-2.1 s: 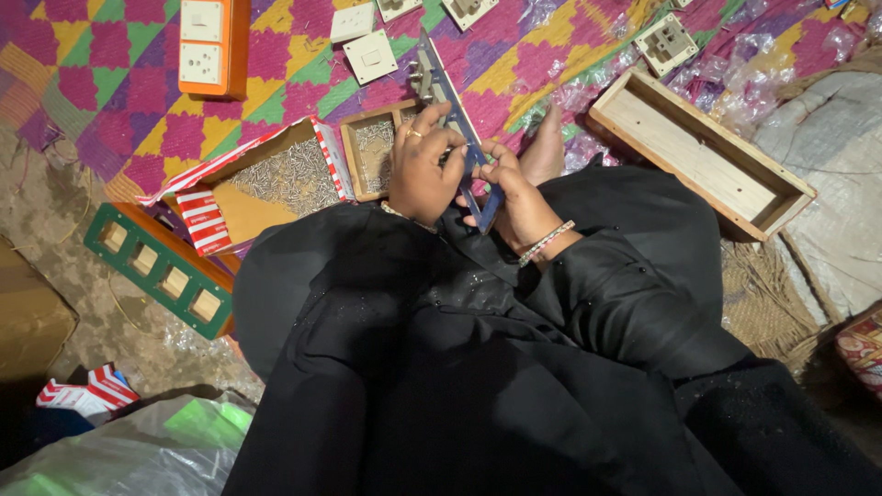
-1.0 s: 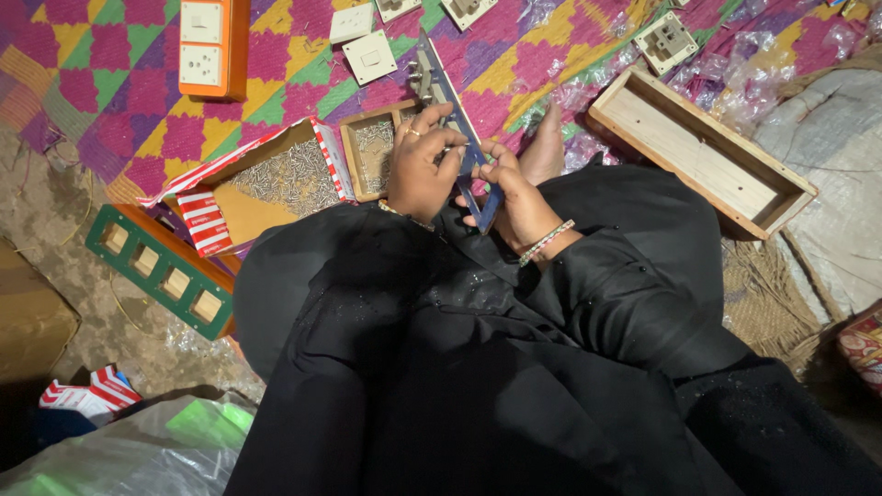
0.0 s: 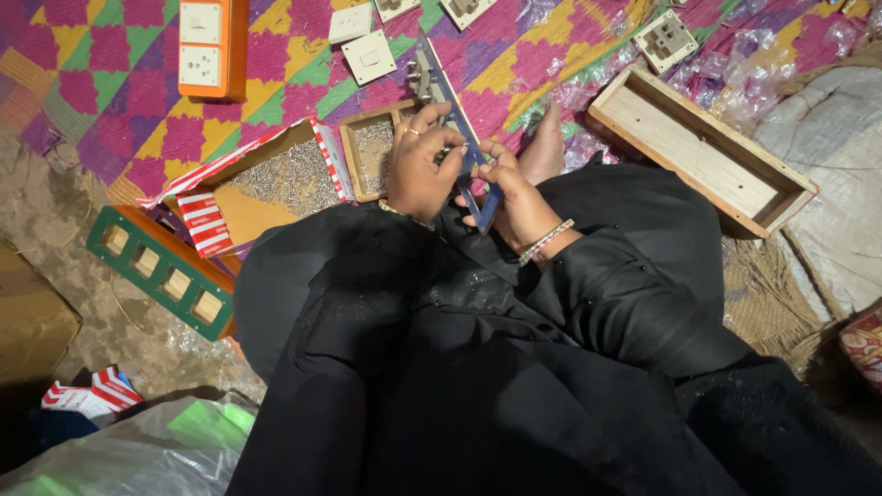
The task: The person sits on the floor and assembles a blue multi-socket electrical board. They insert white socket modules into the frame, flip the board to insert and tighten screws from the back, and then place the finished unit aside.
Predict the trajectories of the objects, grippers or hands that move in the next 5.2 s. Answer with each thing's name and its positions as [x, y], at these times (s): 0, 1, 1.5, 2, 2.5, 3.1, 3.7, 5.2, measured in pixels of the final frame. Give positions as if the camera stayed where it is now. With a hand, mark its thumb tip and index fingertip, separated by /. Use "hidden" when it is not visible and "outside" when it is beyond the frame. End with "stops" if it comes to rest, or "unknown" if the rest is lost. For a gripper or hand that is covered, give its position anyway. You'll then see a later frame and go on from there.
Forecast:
left hand: [462, 152]/[460, 145] [447, 163]/[464, 153] [413, 154]/[412, 154] [436, 156]/[432, 157] [429, 150]/[425, 151] [458, 170]/[454, 164] [464, 180]/[462, 175] [458, 167]/[458, 166]
right hand: [486, 169]/[475, 145] [485, 170]/[476, 146] [503, 152]/[479, 132] [504, 148]/[481, 128] [508, 145]/[482, 128] [512, 148]/[489, 132] stops

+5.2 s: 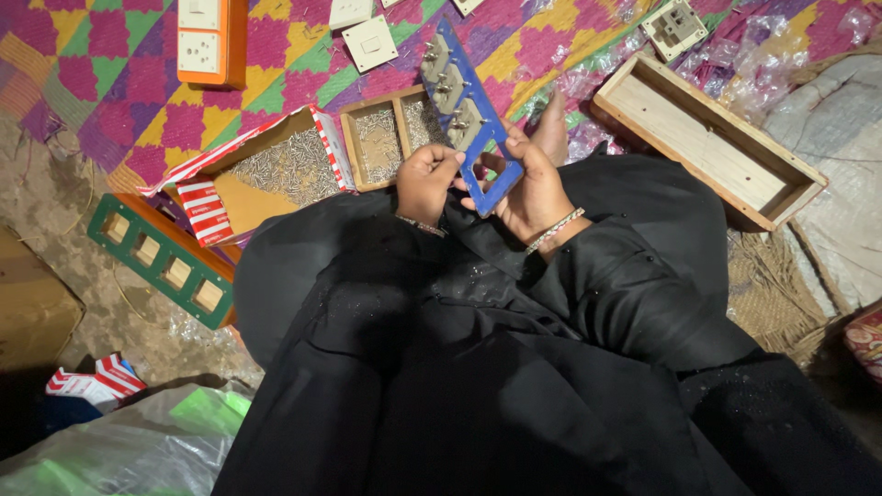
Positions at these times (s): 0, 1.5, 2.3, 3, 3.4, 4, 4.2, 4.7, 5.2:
left hand: [458, 157]/[459, 156] [454, 156]/[451, 147] [451, 142]/[444, 144] [441, 150]/[442, 147] [455, 160]/[454, 158] [460, 168]/[462, 162] [458, 171]/[463, 164] [457, 162]/[458, 158] [455, 159]/[451, 153]

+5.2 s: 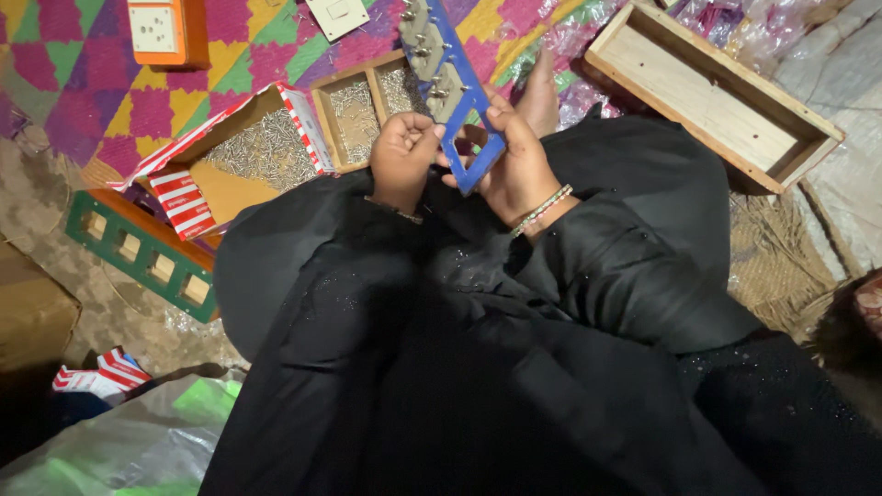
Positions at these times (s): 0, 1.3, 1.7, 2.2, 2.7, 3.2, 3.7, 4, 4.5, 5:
blue multi-socket board: [449, 83] [461, 90] [461, 88] [462, 85] [459, 85] [452, 91] [453, 90] [454, 88] [423, 80] [411, 93]
left hand: [435, 130]/[431, 124] [433, 127]/[428, 114] [434, 123]/[427, 112] [434, 123]/[429, 113] [435, 124]/[428, 116] [434, 130]/[428, 119] [436, 130]/[427, 118] [437, 132]/[428, 119] [431, 136]/[424, 115] [427, 156]/[428, 141]
right hand: [494, 111]/[475, 86] [497, 107]/[476, 79] [497, 106]/[476, 78] [500, 107]/[475, 82] [498, 107]/[476, 84] [493, 112]/[473, 84] [492, 110]/[470, 88] [492, 109]/[471, 89] [446, 161]/[447, 115] [438, 177]/[439, 126]

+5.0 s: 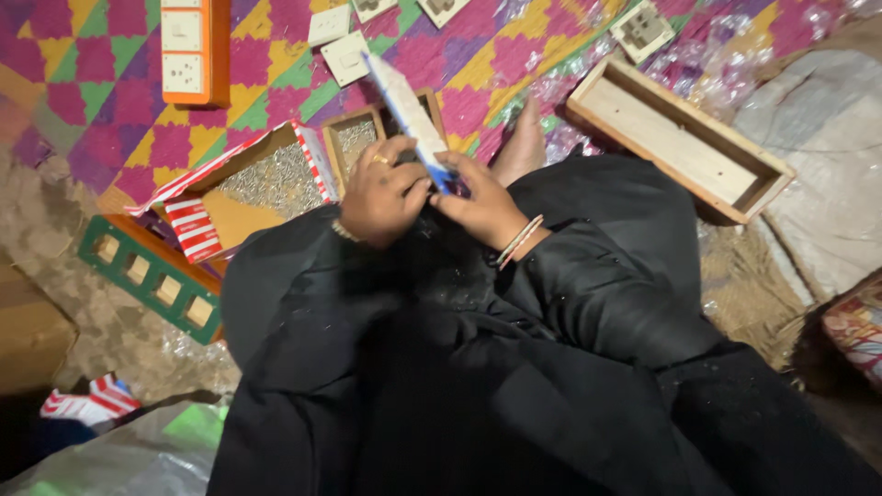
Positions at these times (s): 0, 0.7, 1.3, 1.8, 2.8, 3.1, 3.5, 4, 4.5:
blue multi-socket board: [411, 124] [351, 187] [333, 164] [225, 141] [237, 133] [246, 138] [321, 128] [354, 133] [354, 134]
white square switch module: [347, 58] [347, 58] [347, 58] [347, 58] [355, 88] [407, 79] [464, 95] [443, 88] [449, 91]
left hand: [424, 179]/[424, 166] [352, 208]/[352, 136] [331, 199]/[297, 127] [250, 179]/[174, 147] [271, 168]/[192, 145] [278, 158]/[200, 140] [339, 165]/[279, 104] [367, 173]/[317, 104] [370, 168]/[316, 104]
right hand: [434, 199]/[435, 154] [428, 254]/[398, 219] [452, 181]/[454, 111] [460, 127]/[455, 86] [364, 89]/[375, 74] [423, 82]/[441, 76] [482, 106]/[495, 110] [459, 103]/[472, 94] [469, 103]/[478, 99]

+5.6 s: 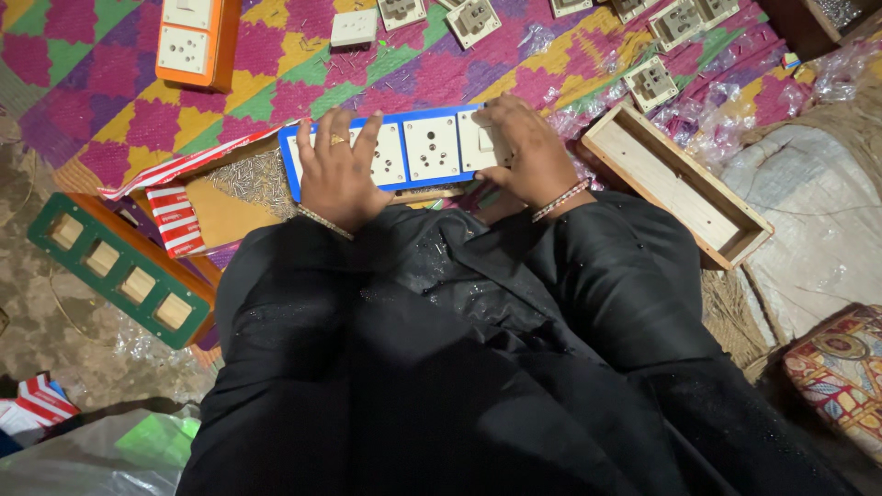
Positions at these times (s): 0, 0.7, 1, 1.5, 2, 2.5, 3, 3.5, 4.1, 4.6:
blue multi-socket board: [400, 152] [402, 151] [403, 153] [413, 149] [428, 163] [421, 165] [426, 159] [427, 158] [426, 157] [437, 135]
white square switch module: [485, 141] [486, 159] [489, 161] [492, 166] [488, 171] [481, 174] [493, 173] [505, 172] [503, 176] [503, 150]
left hand: [393, 178]/[376, 112] [383, 175]/[380, 110] [399, 184]/[381, 115] [399, 190]/[392, 104] [461, 207]/[458, 123] [465, 202]/[460, 135] [460, 193]/[461, 130] [462, 198]/[460, 129] [396, 191]/[396, 193] [373, 171]/[360, 169]
right hand: [481, 177]/[479, 118] [486, 197]/[482, 107] [486, 201]/[476, 110] [486, 189]/[477, 119] [490, 199]/[482, 125] [494, 206]/[477, 133] [481, 204]/[470, 127] [478, 199]/[472, 129] [480, 203]/[473, 123] [486, 175]/[493, 117]

